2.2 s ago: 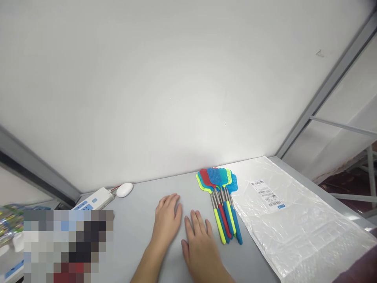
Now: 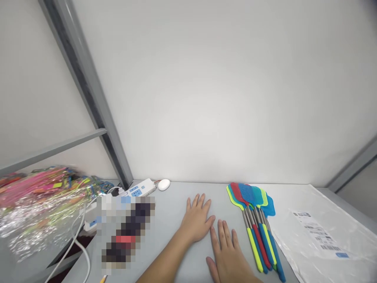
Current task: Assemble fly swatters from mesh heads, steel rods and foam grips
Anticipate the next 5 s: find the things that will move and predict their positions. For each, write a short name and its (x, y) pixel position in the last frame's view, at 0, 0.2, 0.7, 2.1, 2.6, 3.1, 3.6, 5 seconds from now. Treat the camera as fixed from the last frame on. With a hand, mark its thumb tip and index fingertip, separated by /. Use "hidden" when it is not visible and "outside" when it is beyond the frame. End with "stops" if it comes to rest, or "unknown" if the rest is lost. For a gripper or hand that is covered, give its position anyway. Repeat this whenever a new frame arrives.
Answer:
right hand: (208, 257)/(210, 228) (208, 261)/(208, 230) (208, 262)/(207, 231) (212, 259)/(210, 225) (211, 260)/(210, 225) (210, 259)/(210, 225) (210, 259)/(210, 225) (259, 217)/(264, 225)

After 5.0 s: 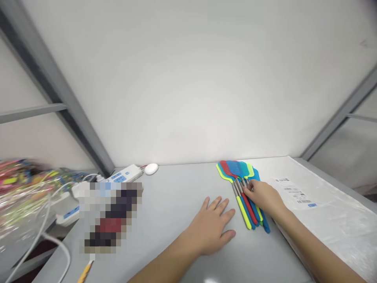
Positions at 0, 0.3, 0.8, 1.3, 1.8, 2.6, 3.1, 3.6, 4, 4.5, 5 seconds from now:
blue mesh swatter head: (238, 168) (231, 158) (200, 189) (206, 185) (206, 186) (206, 190) (205, 189) (208, 184) (206, 185) (206, 182) (201, 188)
steel rod with blue grip: (252, 201) (251, 191) (242, 197) (247, 195) (247, 194) (247, 195) (248, 188) (251, 191) (249, 190) (249, 191) (247, 194)
left hand: (236, 233)/(238, 211) (219, 205)/(217, 186) (174, 171)/(191, 176) (199, 178)/(202, 196) (201, 180)/(199, 175) (204, 183)/(204, 179) (198, 185)/(202, 181) (205, 186)/(206, 197) (201, 183)/(195, 170) (197, 183)/(193, 193) (195, 182)/(196, 188)
right hand: (245, 186)/(250, 192) (244, 183)/(251, 189) (231, 194)/(224, 195) (226, 191)/(226, 192) (227, 190)/(225, 192) (228, 192)/(225, 195) (232, 188)/(226, 189) (235, 189)/(228, 191) (231, 188)/(227, 190) (232, 189)/(226, 190) (230, 191)/(225, 193)

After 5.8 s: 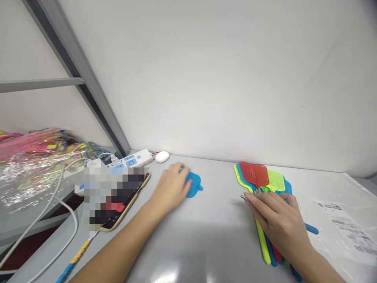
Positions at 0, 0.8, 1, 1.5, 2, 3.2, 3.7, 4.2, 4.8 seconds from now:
blue mesh swatter head: (190, 184) (152, 189) (150, 190) (155, 190) stops
steel rod with blue grip: (280, 214) (273, 218) (272, 220) (254, 227) (240, 202) (234, 210) (232, 207) (260, 213) (252, 267)
left hand: (191, 181)/(191, 175) (189, 194)/(183, 189) (194, 191)/(191, 186) (231, 221)/(224, 221) (207, 191)/(205, 194) (219, 208)/(223, 207) (223, 209)/(223, 210) (245, 206)/(243, 206) (242, 275)/(224, 269)
right hand: (253, 201)/(247, 196) (248, 205)/(241, 200) (247, 205)/(240, 201) (238, 220)/(228, 219) (249, 207)/(243, 200) unknown

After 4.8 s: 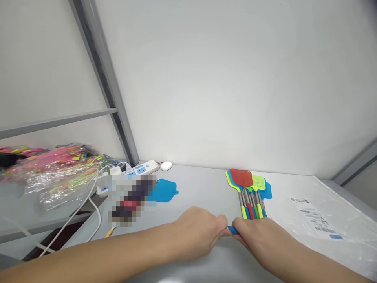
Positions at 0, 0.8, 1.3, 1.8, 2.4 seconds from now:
steel rod with blue grip: (233, 230) (229, 224) (225, 229) (226, 233) (229, 236)
left hand: (226, 232)/(215, 232) (214, 224)/(214, 223) (216, 228)/(211, 229) (213, 237)/(207, 242) (220, 230)/(214, 250)
right hand: (237, 232)/(246, 242) (230, 224)/(238, 238) (226, 226)/(239, 241) (233, 235)/(239, 244) (239, 226)/(241, 231)

